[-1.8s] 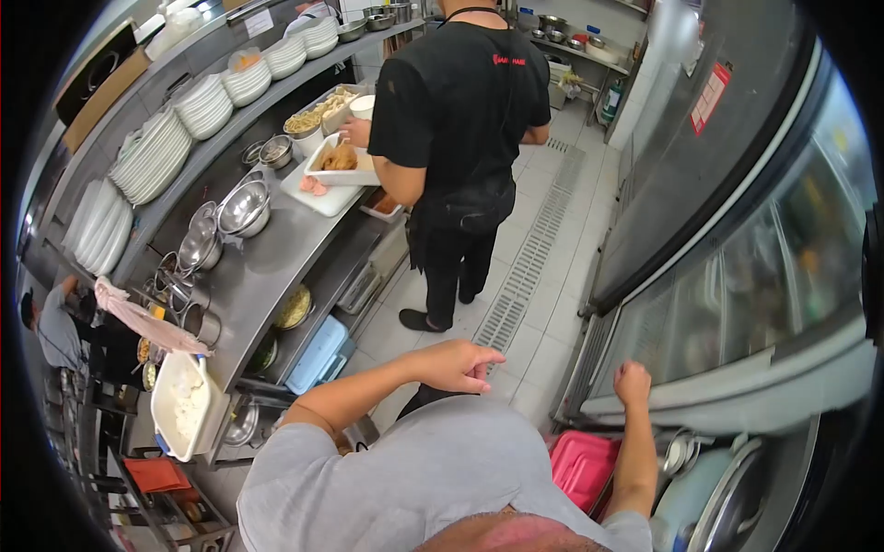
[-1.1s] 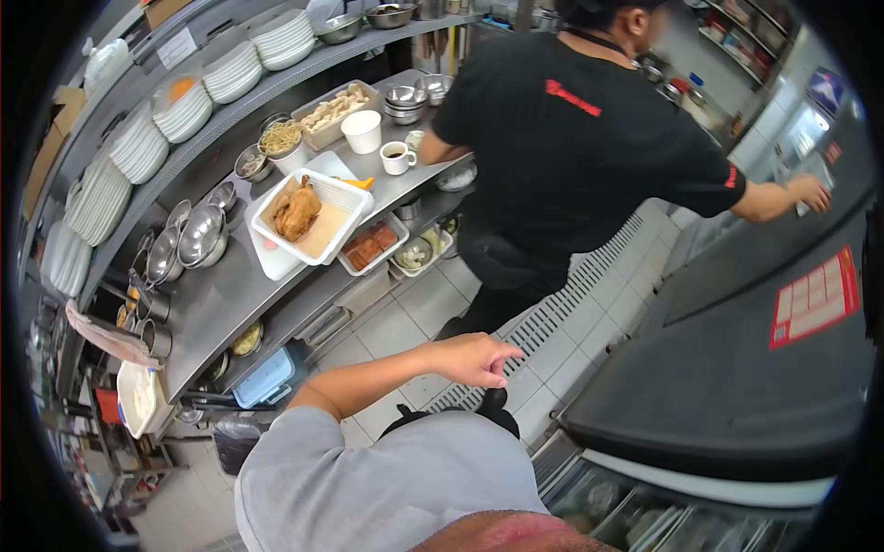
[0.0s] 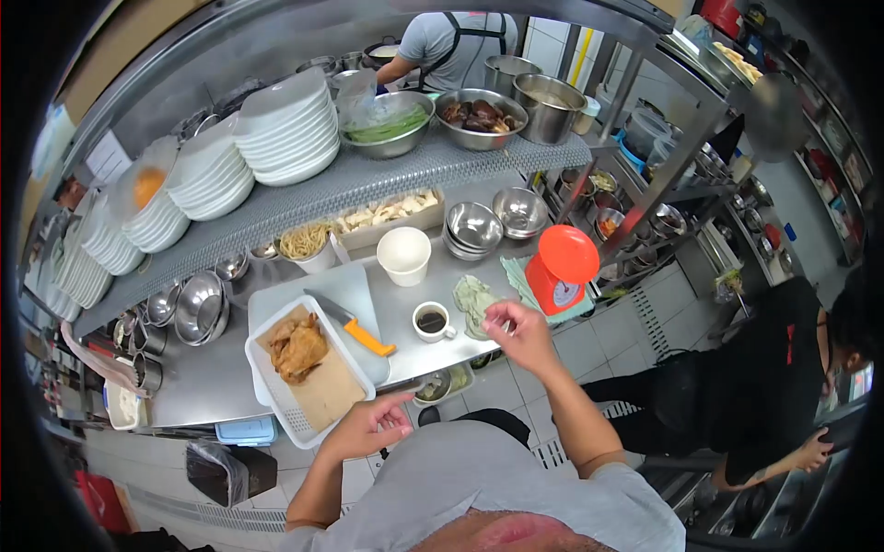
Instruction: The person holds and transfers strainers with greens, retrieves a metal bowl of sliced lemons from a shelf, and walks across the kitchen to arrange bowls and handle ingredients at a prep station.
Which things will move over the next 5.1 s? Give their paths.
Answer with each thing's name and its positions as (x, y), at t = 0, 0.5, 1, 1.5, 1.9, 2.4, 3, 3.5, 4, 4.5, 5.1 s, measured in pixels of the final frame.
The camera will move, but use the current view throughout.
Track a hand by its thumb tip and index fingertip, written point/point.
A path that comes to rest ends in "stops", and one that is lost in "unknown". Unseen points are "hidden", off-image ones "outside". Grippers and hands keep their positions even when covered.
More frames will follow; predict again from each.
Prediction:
left hand: (408, 432)/(411, 397) (444, 378)/(434, 346) (454, 356)/(442, 326) (440, 367)/(429, 335) (432, 381)/(420, 349) (457, 376)/(451, 342) (482, 368)/(470, 338) (487, 400)/(467, 376) (393, 524)/(372, 498) (258, 543)/(260, 520) (177, 517)/(183, 500)
right hand: (486, 326)/(491, 313) (507, 147)/(510, 124) (504, 114)/(503, 96) (488, 106)/(487, 91) (531, 238)/(528, 223) (497, 313)/(507, 305) (501, 315)/(509, 311) (504, 315)/(508, 310) (423, 454)/(422, 439) outside/(235, 550) (181, 534)/(171, 513)

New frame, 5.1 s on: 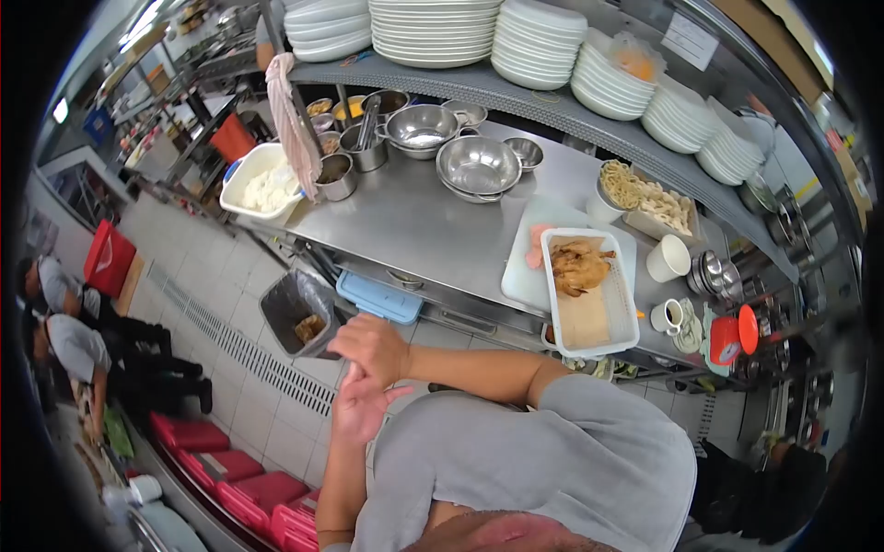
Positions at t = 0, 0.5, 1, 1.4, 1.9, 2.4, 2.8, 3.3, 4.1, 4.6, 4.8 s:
white paper tub: (612, 193) (612, 193) (612, 193) (612, 193) (612, 193) (612, 193) (612, 193) (612, 193) (602, 196) (577, 165) (487, 177)
left hand: (348, 363)/(376, 345) (253, 398)/(281, 376) (245, 406)/(273, 382) (244, 399)/(270, 377) (301, 364)/(322, 343) (345, 338)/(359, 316) (299, 366)/(313, 345) (291, 363)/(306, 343) (315, 322)/(326, 310) (304, 312)/(310, 297) (292, 321)/(289, 298)
right hand: (344, 391)/(343, 354) (460, 431)/(471, 442) (456, 438)/(458, 459) (411, 396)/(420, 392) (458, 340)/(464, 334) (446, 340)/(449, 332) (399, 362)/(404, 351) (540, 230)/(549, 225) (595, 188)/(601, 185) (573, 177)/(577, 181) (488, 197)/(490, 195)

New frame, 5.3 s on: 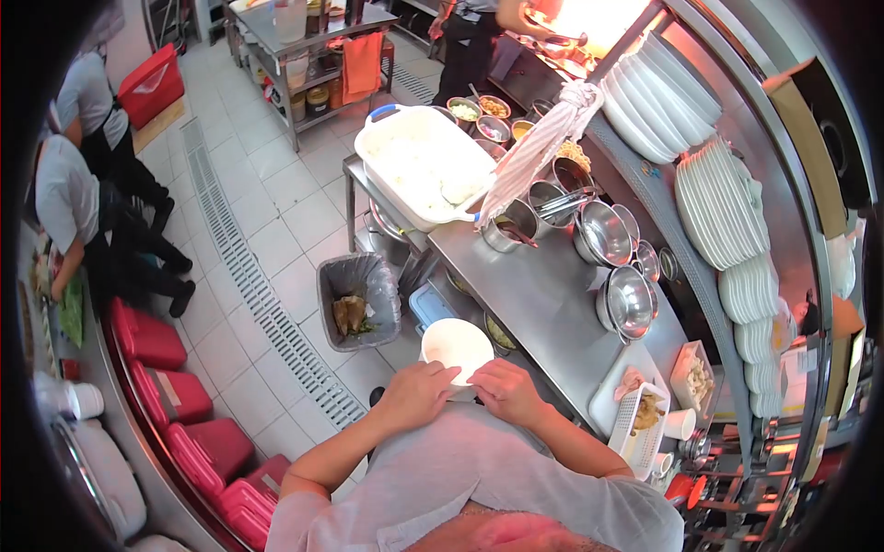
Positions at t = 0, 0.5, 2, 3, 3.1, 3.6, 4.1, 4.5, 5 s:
white paper tub: (456, 351) (483, 345) (603, 190) stops
small empty steel bowls: hidden hidden (647, 251) (649, 252) (651, 254) (654, 264) (654, 261) (664, 292) (653, 313)
left hand: (446, 396)/(459, 370) (466, 378)/(479, 359) (476, 355)/(467, 330) (475, 363)/(467, 337) (472, 365)/(464, 339) (468, 364)/(462, 338) (469, 373)/(466, 349) (474, 372)/(473, 347) (497, 362)/(502, 338)
right hand: (477, 390)/(474, 382) (503, 383)/(502, 373) (600, 203)/(603, 206) (626, 251)/(628, 253) (628, 254)/(630, 257) (653, 279)/(660, 280) (651, 273)/(654, 273) (666, 298)/(668, 296) (653, 330)/(657, 327)

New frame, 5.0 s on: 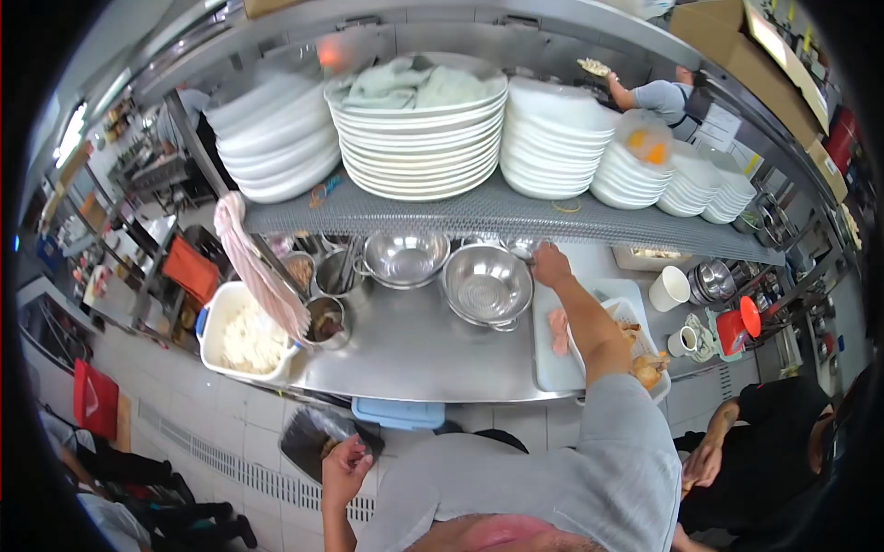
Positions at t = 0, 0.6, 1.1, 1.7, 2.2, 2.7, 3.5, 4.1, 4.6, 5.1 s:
stacked steel colanders with handles: (486, 284) (486, 284) (486, 284) (486, 284) (486, 284) (486, 284) (486, 284) (486, 284) (538, 236) (547, 238)
small empty steel bowls: (525, 248) (521, 243) (520, 242) (520, 241) (520, 241) (520, 241) (486, 263) (416, 364) stops
small steel bowl of pale minced food: (450, 213) (450, 213) hidden hidden (583, 240) (590, 241) stops
left hand: (368, 459)/(357, 438) (367, 477)/(356, 455) (377, 495)/(361, 481) (398, 487)/(382, 474) (395, 485)/(380, 470) (390, 490)/(376, 473) (388, 474)/(378, 455) (375, 482)/(367, 463) (379, 482)/(368, 465) (384, 475)/(375, 458)
right hand: (535, 267)/(537, 259) (512, 267)/(520, 268) (471, 216)/(474, 214) (506, 191)/(504, 185) (599, 236)/(599, 233) (550, 240)/(554, 254) (515, 273)/(515, 284) (500, 315)/(484, 329) (546, 244)/(541, 245) (528, 241)/(518, 257)

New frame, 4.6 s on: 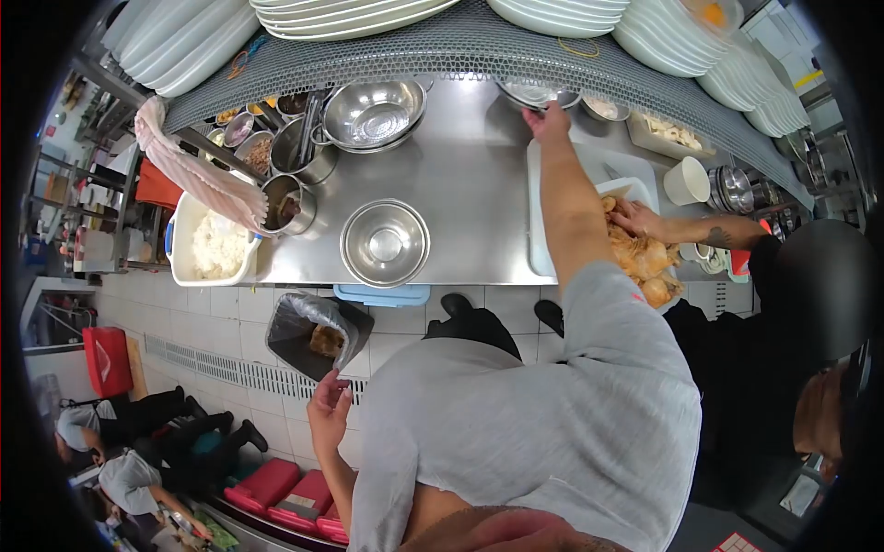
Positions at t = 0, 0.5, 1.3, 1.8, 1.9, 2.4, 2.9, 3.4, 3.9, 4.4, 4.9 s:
left hand: (349, 391)/(336, 370) (353, 382)/(344, 362) (374, 371)/(365, 350) (408, 348)/(398, 327) (414, 349)/(403, 328) (434, 343)/(421, 321) (446, 340)/(433, 319) (442, 321)/(433, 298) (425, 355)/(410, 334) (324, 340)/(307, 328) (212, 188)/(212, 187)
right hand: (547, 101)/(542, 103) (526, 95)/(513, 114) (620, 88)/(626, 80) (644, 111)/(649, 108) (649, 113)/(653, 112) (674, 130)/(674, 131) (688, 147)/(684, 148) (659, 120)/(647, 118) (661, 133)/(652, 133) (554, 270)/(553, 269) (488, 387)/(490, 374)

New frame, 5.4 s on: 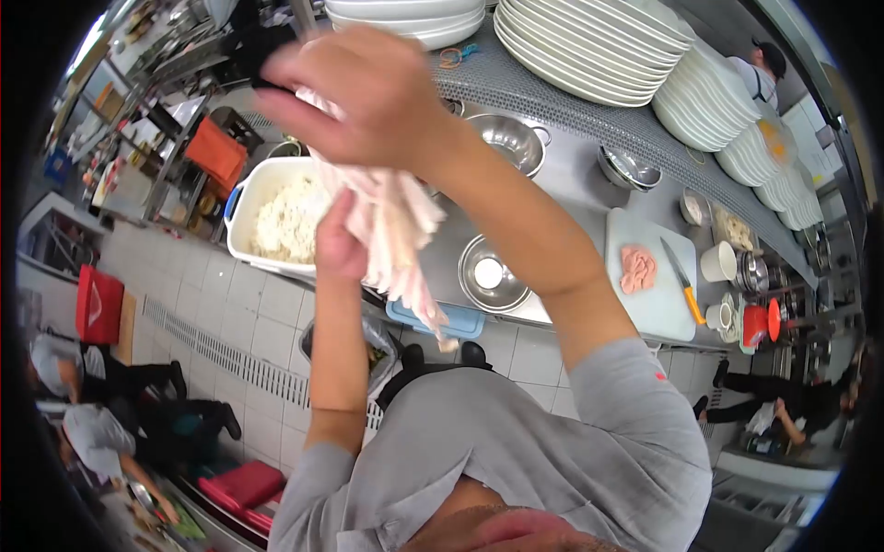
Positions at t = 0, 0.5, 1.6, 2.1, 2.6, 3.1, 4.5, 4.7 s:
stacked steel colanders with handles: (628, 168) (628, 168) (628, 168) (629, 178) (648, 173) (648, 173) hidden hidden
small empty steel bowls: (492, 273) (492, 273) (492, 273) (492, 273) (497, 264) (445, 234) (459, 264) (463, 264)
pink striped towel: (387, 221) (318, 130) (328, 171) (339, 149) (339, 149) (339, 149) hidden hidden
left hand: (333, 189)/(372, 165) (300, 186)/(330, 163) (336, 307)/(335, 285) (464, 324)/(443, 299) (474, 282)/(471, 276) (414, 254)/(411, 234) (442, 289)/(437, 291) (448, 296)/(444, 295)
right hand: (263, 112)/(298, 88) (213, 159)/(235, 151) (597, 195)/(613, 185) (624, 173)/(632, 163) (545, 230)/(551, 245) (512, 268)/(522, 278) (690, 197)/(690, 200) (681, 185)/(680, 187)

